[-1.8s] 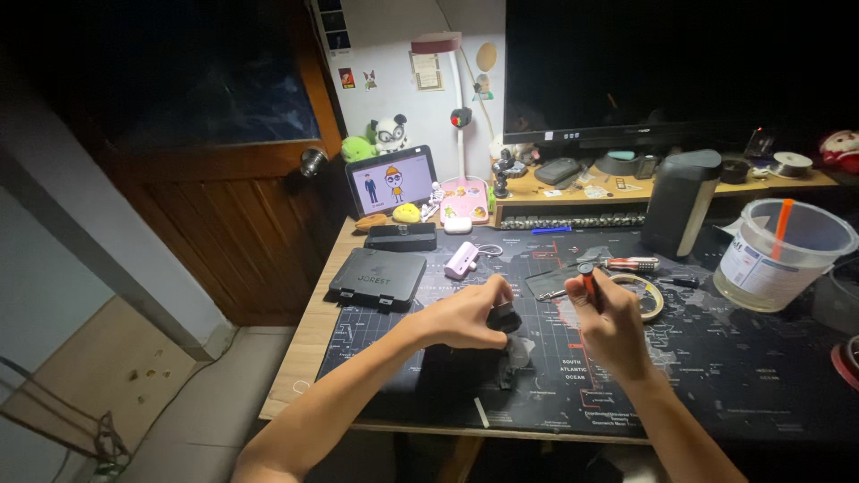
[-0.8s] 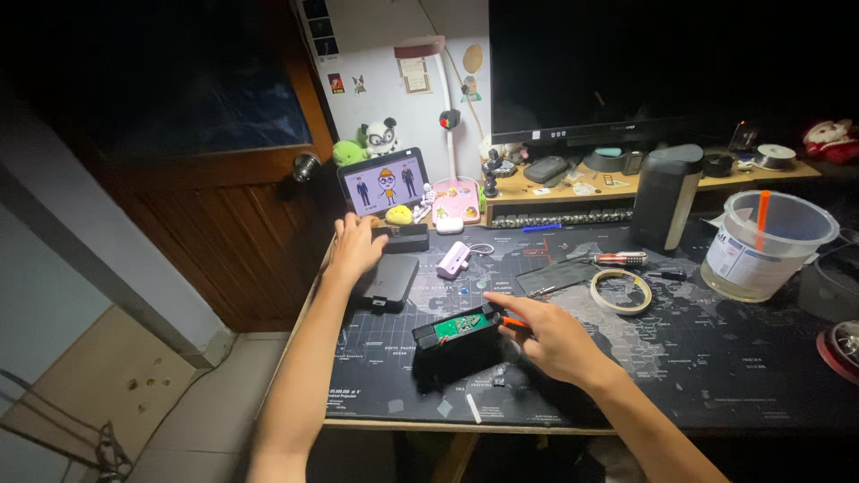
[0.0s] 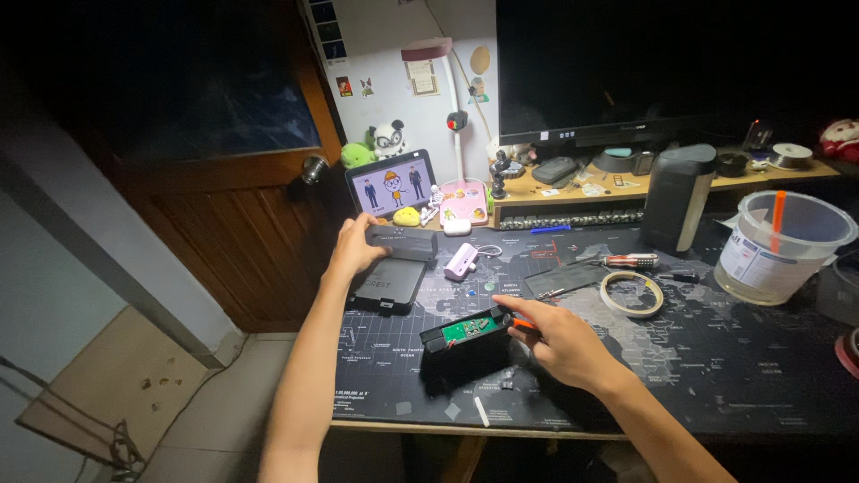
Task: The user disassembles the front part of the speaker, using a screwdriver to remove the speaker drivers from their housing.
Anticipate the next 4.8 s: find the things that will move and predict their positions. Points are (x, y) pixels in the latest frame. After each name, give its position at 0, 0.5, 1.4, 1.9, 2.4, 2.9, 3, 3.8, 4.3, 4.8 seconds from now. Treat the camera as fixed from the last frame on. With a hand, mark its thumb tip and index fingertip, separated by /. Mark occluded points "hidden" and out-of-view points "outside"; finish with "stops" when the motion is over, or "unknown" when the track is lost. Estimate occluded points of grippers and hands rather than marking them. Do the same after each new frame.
orange and black screwdriver: (525, 325) (524, 325) (522, 327) (523, 326) (523, 327) (511, 343) (507, 347) (501, 355) stops
left hand: (387, 254)/(377, 226) (392, 254)/(373, 234) (392, 254)/(371, 235) (392, 254)/(372, 235) (392, 254)/(372, 235) (393, 254)/(373, 235) (393, 249)/(373, 228) (395, 247)/(375, 226) (390, 237)/(388, 247) (397, 240)/(398, 244)
right hand: (512, 331)/(497, 297) (514, 333)/(496, 298) (514, 332)/(496, 297) (514, 333)/(495, 298) (515, 334)/(496, 299) (534, 337)/(481, 306) (542, 343)/(477, 317) (533, 345)/(468, 325) stops

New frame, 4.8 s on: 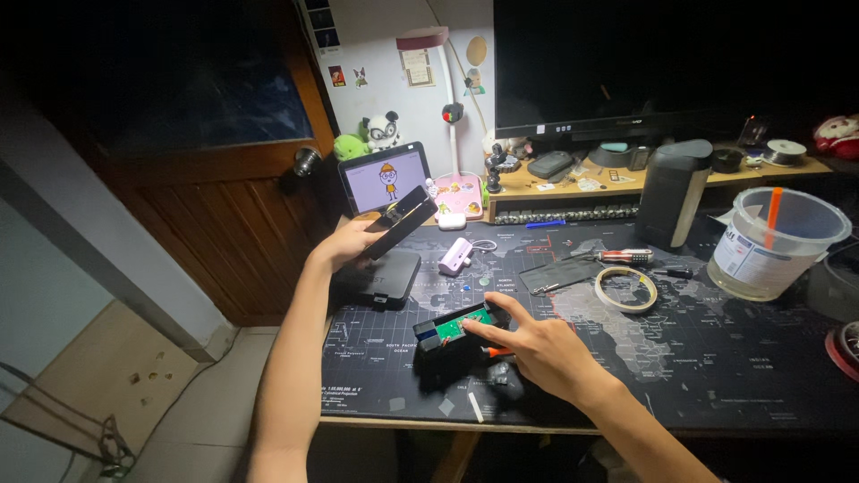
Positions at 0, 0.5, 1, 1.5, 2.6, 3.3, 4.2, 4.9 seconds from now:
opened black speaker with green circuit board: (458, 334) (457, 333) (457, 335) (457, 334) (460, 343) (460, 344) (486, 318) (517, 301)
orange and black screwdriver: (498, 352) (500, 350) (503, 351) (504, 350) (510, 344) (512, 340) (530, 323) (565, 302)
left hand: (393, 235)/(394, 238) (363, 223)/(362, 222) (374, 240)/(369, 226) (376, 239)/(376, 219) (355, 233)/(364, 218) (368, 239)/(360, 213) (492, 316)/(500, 305) (518, 317)/(518, 276)
right hand: (531, 342)/(466, 322) (533, 347)/(472, 319) (536, 348)/(474, 315) (532, 351)/(476, 313) (532, 342)/(484, 309) (534, 346)/(491, 308) (531, 323)/(500, 288) (528, 297)/(539, 263)

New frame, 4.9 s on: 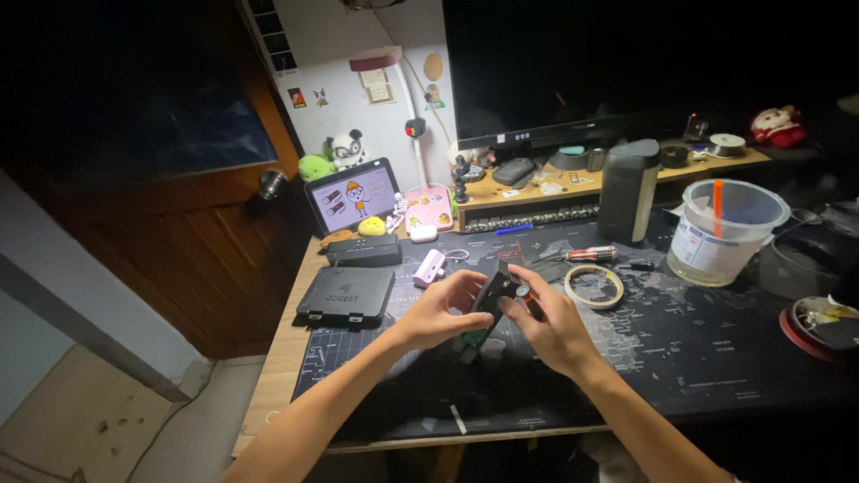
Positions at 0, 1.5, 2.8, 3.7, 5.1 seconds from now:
opened black speaker with green circuit board: (490, 309) (489, 304) (515, 310) (536, 358) (512, 341)
orange and black screwdriver: (536, 306) (551, 292) (592, 301) (662, 327) (599, 326)
left hand: (492, 325)/(489, 283) (490, 328)/(470, 286) (499, 339)/(481, 310) (492, 379)/(510, 340) (462, 365)/(484, 326)
right hand: (500, 304)/(508, 269) (521, 304)/(520, 257) (547, 324)/(549, 270) (633, 336)/(645, 325) (584, 331)/(607, 319)

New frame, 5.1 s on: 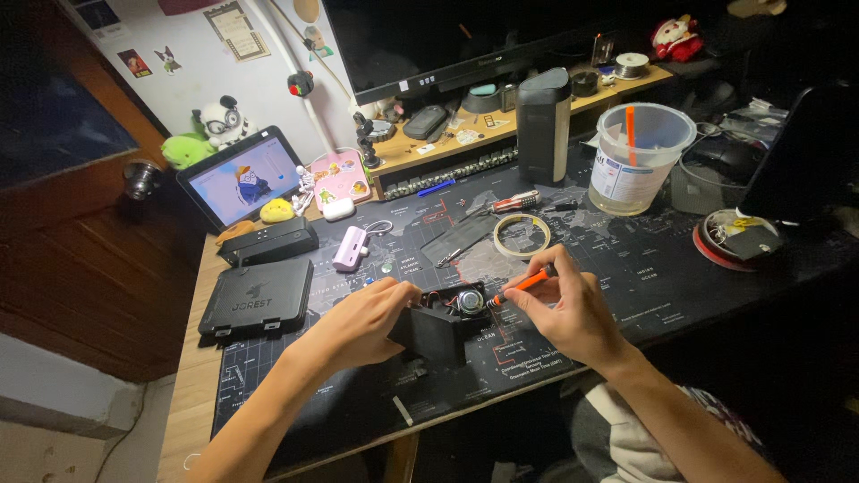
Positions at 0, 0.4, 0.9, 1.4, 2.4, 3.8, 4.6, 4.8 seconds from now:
orange and black screwdriver: (525, 284) (530, 277) (532, 286) (522, 293) (530, 274) (527, 283) (519, 306) (519, 304)
right hand: (511, 293)/(531, 276) (510, 284)/(533, 268) (511, 297)/(536, 279) (504, 303)/(523, 289) (512, 275)/(534, 263) (515, 295)/(512, 275) (522, 310)/(520, 302) (517, 310)/(518, 300)

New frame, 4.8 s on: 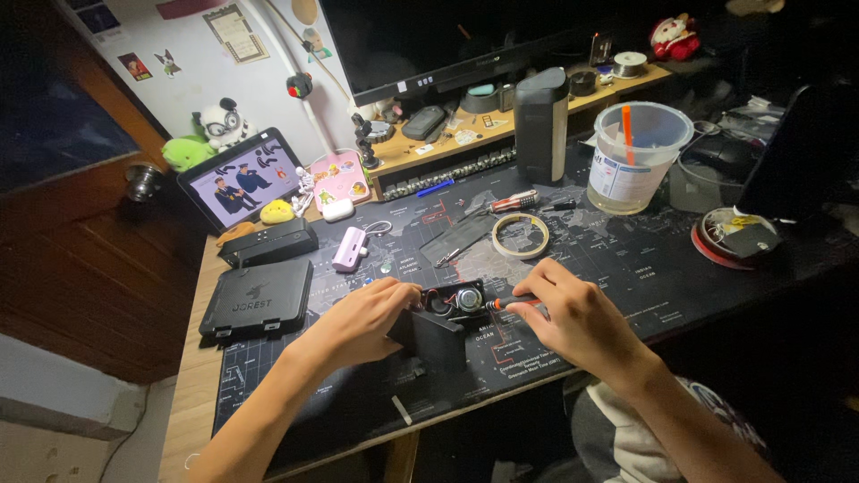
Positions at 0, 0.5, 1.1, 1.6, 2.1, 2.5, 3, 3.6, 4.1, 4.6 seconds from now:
orange and black screwdriver: (518, 302) (516, 306) (507, 307) (513, 301) (513, 300) (495, 299) hidden hidden hidden hidden
left hand: (391, 347)/(412, 305) (390, 348)/(409, 307) (394, 345)/(409, 301) (396, 342)/(408, 297) (396, 340)/(408, 292) (395, 342)/(407, 297) (397, 340)/(406, 294) (402, 333)/(400, 288) (400, 330)/(400, 284) (401, 337)/(403, 287)
right hand: (516, 307)/(517, 298) (507, 309)/(520, 306) (508, 306)/(510, 305) (514, 296)/(511, 299) (515, 292)/(510, 297) (505, 305)/(507, 303) (509, 305)/(504, 305) (515, 311)/(501, 307) (519, 315)/(488, 303) (520, 310)/(491, 300)

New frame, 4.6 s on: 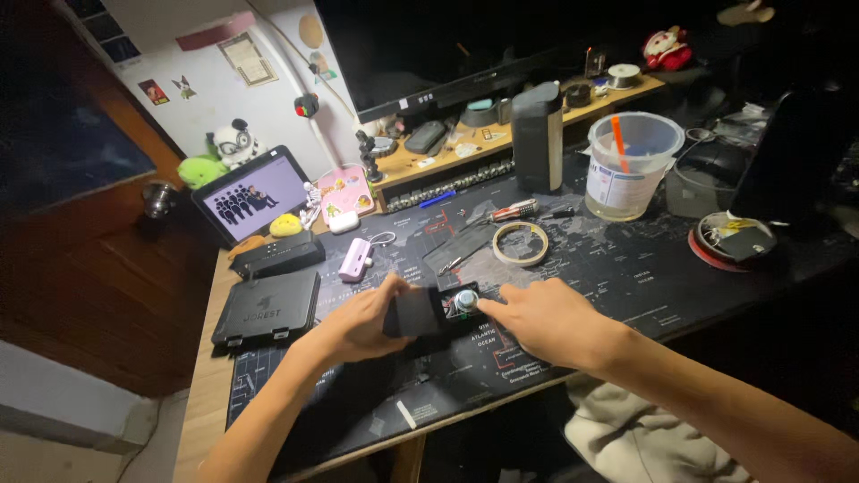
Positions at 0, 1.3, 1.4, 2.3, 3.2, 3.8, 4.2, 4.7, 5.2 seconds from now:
opened black speaker with green circuit board: (439, 309) (443, 318) (443, 319) (443, 319) (444, 320) (441, 324) (441, 329) stops
red and silver screwdriver: (514, 211) (514, 211) (514, 211) (499, 215) (499, 238) (534, 230) (524, 210) (543, 222) (543, 222)
left hand: (405, 346)/(407, 297) (395, 349)/(406, 304) (394, 349)/(404, 306) (401, 349)/(409, 302) (404, 347)/(404, 302) (420, 369)/(408, 325) (424, 382)/(416, 350) (421, 362)/(403, 346) (332, 251)/(353, 275)
right hand: (521, 318)/(493, 309) (517, 298)/(491, 286) (517, 293)/(488, 274) (499, 217)/(501, 212) (484, 239)/(482, 239) (524, 232)/(522, 222) (526, 217)/(524, 206) (458, 254)/(459, 251) (455, 265)/(460, 257)

